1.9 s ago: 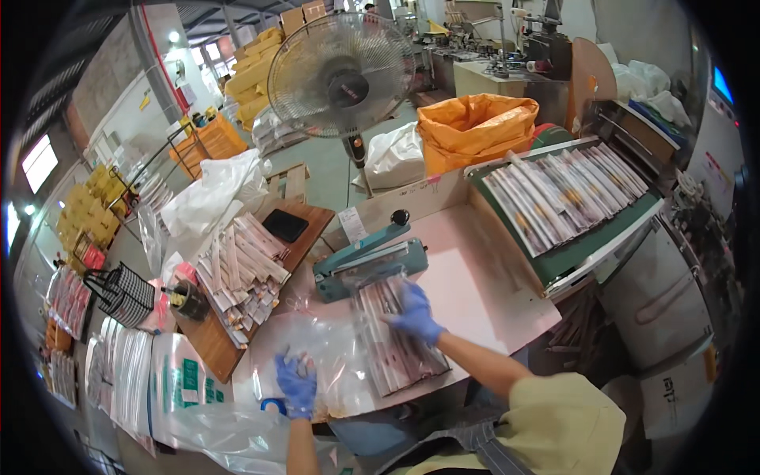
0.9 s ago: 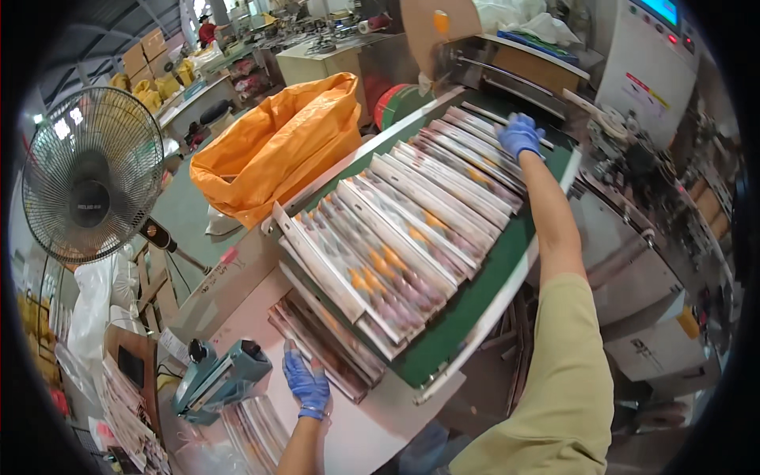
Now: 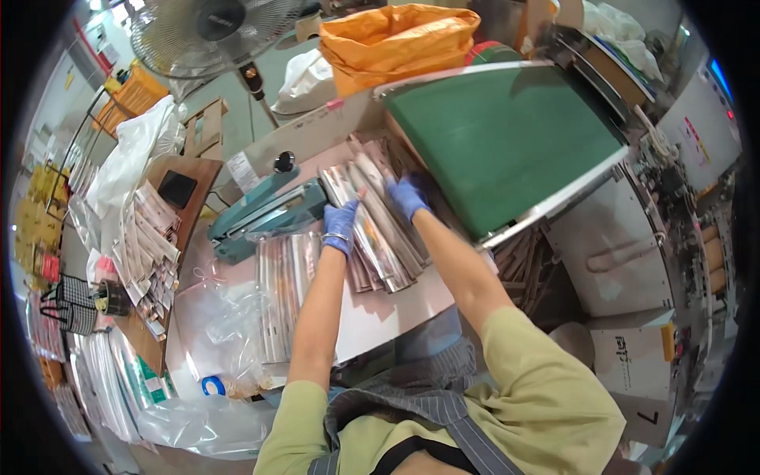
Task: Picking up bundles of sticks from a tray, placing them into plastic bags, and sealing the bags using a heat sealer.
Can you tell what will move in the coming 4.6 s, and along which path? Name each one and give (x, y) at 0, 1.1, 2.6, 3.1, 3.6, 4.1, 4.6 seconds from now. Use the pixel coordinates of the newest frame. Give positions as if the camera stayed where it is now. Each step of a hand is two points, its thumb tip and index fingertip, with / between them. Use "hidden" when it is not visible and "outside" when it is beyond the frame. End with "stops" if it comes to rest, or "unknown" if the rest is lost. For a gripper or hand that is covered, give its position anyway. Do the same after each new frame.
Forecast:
bundle of wrapped sticks: (373, 220) (340, 246) (393, 345) (308, 277) (316, 303) (372, 268) (296, 287)
small clear plastic bag: (229, 323) (229, 323) (385, 325) (311, 290) (312, 304) (366, 255) (294, 279)
left hand: (367, 191)/(345, 196) (353, 267)/(328, 220) (382, 362)/(381, 358) (245, 293)/(254, 284) (260, 295)/(270, 290) (341, 233)/(335, 223) (263, 263)/(276, 259)
right hand: (375, 172)/(391, 174) (331, 272)/(328, 196) (421, 328)/(400, 336) (368, 287)/(358, 278) (314, 269)/(309, 264) (250, 164)/(250, 153) (295, 178)/(296, 172)

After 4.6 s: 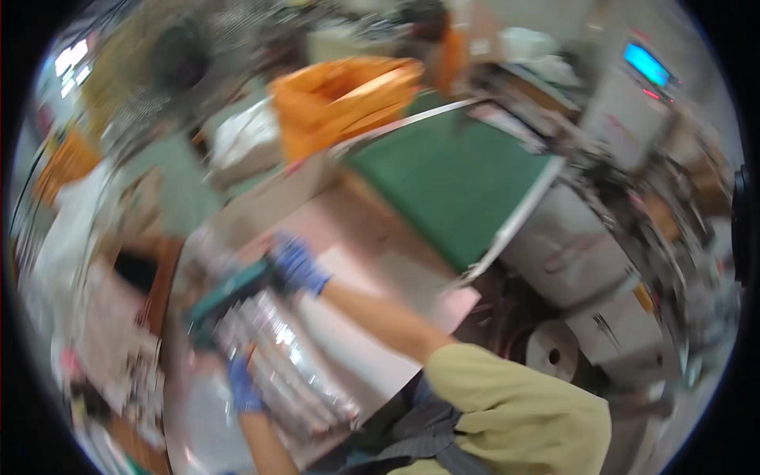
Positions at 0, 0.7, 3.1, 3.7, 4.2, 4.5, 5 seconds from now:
sealed pack of wrapped sticks: (287, 394) (288, 411) hidden hidden hidden hidden hidden
bundle of wrapped sticks: (289, 362) (297, 393) hidden hidden hidden hidden hidden
small clear plastic bag: (284, 355) (303, 390) hidden hidden hidden hidden hidden
small clear plastic bag: hidden hidden hidden (238, 448) (234, 434) (231, 419) (233, 428)
left hand: (251, 344)/(262, 338) (272, 417)/(271, 401) unknown
right hand: (271, 249)/(270, 242) (316, 377)/(320, 350) outside (387, 387)/(379, 377) (303, 421)/(294, 407) (285, 407)/(286, 404) (266, 401)/(270, 402)

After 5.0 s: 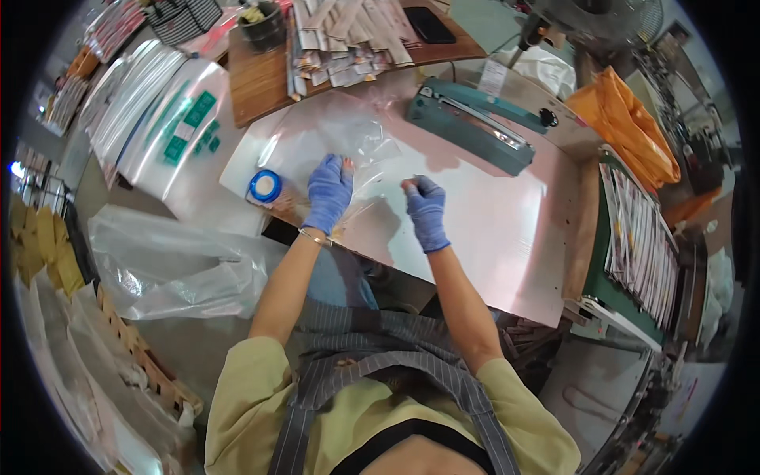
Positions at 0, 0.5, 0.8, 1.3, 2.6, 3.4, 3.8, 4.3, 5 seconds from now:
bundle of wrapped sticks: (639, 246) (639, 246) (639, 246) (639, 246) (588, 204) (533, 217) (587, 183) (553, 230) (422, 316)
small clear plastic bag: (362, 160) (376, 154) (373, 165) (385, 175) (396, 176) (396, 176) (396, 176) (396, 176) (409, 194)
left hand: (355, 164)/(348, 169) (388, 183)/(385, 180) (347, 155)/(347, 157) (363, 152)/(369, 136) (534, 177)/(516, 163) (549, 208)/(527, 188) (522, 239)/(528, 147) (519, 255)/(537, 185) (368, 210)/(371, 198)
right hand: (402, 182)/(401, 186) (405, 178)/(402, 188) (419, 183)/(418, 203) (403, 155)/(426, 140) (593, 187)/(610, 190) (547, 206)/(532, 202) (527, 234)/(566, 188) (536, 232)/(556, 188) (397, 229)/(388, 229)

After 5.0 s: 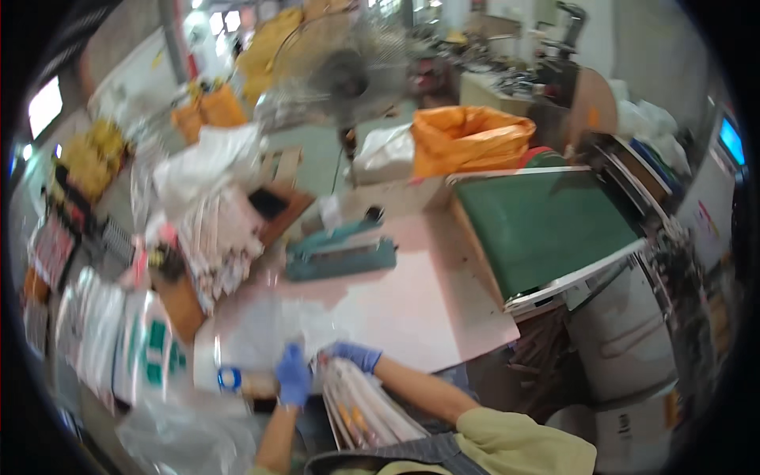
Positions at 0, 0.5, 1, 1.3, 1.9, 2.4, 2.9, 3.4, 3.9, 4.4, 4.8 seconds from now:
bundle of wrapped sticks: (368, 410) (387, 391) (349, 291) (373, 290) (399, 335) (358, 308) (356, 307) (345, 327) stops
small clear plastic bag: (315, 332) (373, 353) (349, 295) (369, 286) (396, 319) (358, 303) (357, 303) (344, 320) stops
small clear plastic bag: hidden hidden hidden hidden hidden hidden hidden (263, 335) (254, 321) (264, 314) (280, 301)
left hand: (302, 358)/(299, 349) (361, 399)/(368, 384) (290, 259)/(294, 248) (308, 281)/(305, 273) (395, 308)/(384, 298) (347, 276)/(342, 272) (349, 367)/(334, 358) (291, 349)/(293, 355) (274, 321)/(276, 324) (281, 326)/(271, 311) (275, 319)/(267, 294)
right hand: (325, 361)/(321, 364) (384, 365)/(380, 350) (394, 266)/(388, 263) (397, 253)/(415, 250) (388, 210)/(391, 210) (379, 214)/(377, 215) (378, 213)/(377, 213) (331, 352)/(333, 331) (283, 327)/(289, 329) (288, 337)/(292, 335) (291, 279)/(292, 264)

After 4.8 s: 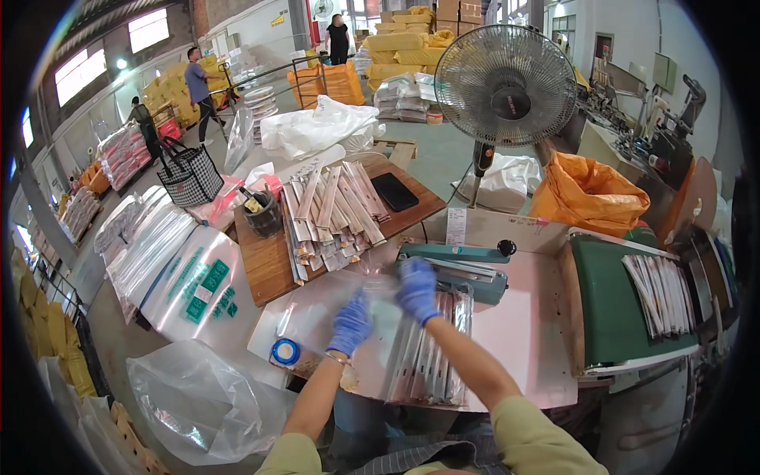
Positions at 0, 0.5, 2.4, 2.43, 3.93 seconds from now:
bundle of wrapped sticks: (659, 296) (659, 296) (659, 296) (659, 296) (637, 294)
small clear plastic bag: (378, 299) (369, 328) stops
left hand: (363, 314)/(365, 287) (463, 336)/(460, 337) (482, 335)/(479, 328) (482, 336)/(480, 328) (525, 336)/(525, 314)
right hand: (399, 281)/(407, 267) (456, 349)/(463, 347) (488, 350)/(488, 352) (487, 349)/(488, 352) (664, 299)/(665, 305)

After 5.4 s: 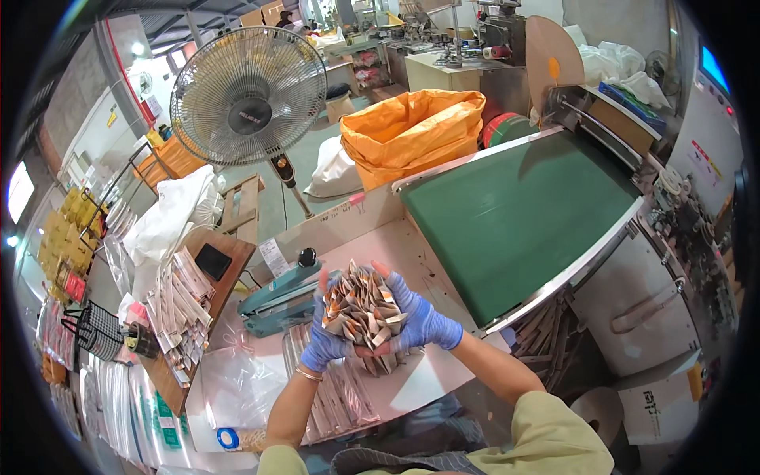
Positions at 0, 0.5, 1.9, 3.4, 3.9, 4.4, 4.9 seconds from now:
bundle of wrapped sticks: (362, 311) (388, 412) (360, 448) (390, 401) (349, 335) (366, 336) (362, 387)
small clear plastic bag: (252, 380) (252, 380) (252, 380) (398, 377) (344, 333) (358, 334) (352, 380)
left hand: (370, 331)/(340, 274) (347, 384)/(368, 361) (266, 410)/(257, 401) (363, 410)/(360, 383) (260, 287)/(273, 289) (285, 298)/(292, 305) (381, 392)/(368, 343)
right hand: (379, 351)/(376, 268) (347, 359)/(341, 333) (304, 398)/(303, 400) (425, 367)/(412, 383) (377, 291)/(375, 287) (397, 286)/(407, 270) (358, 370)/(365, 357)

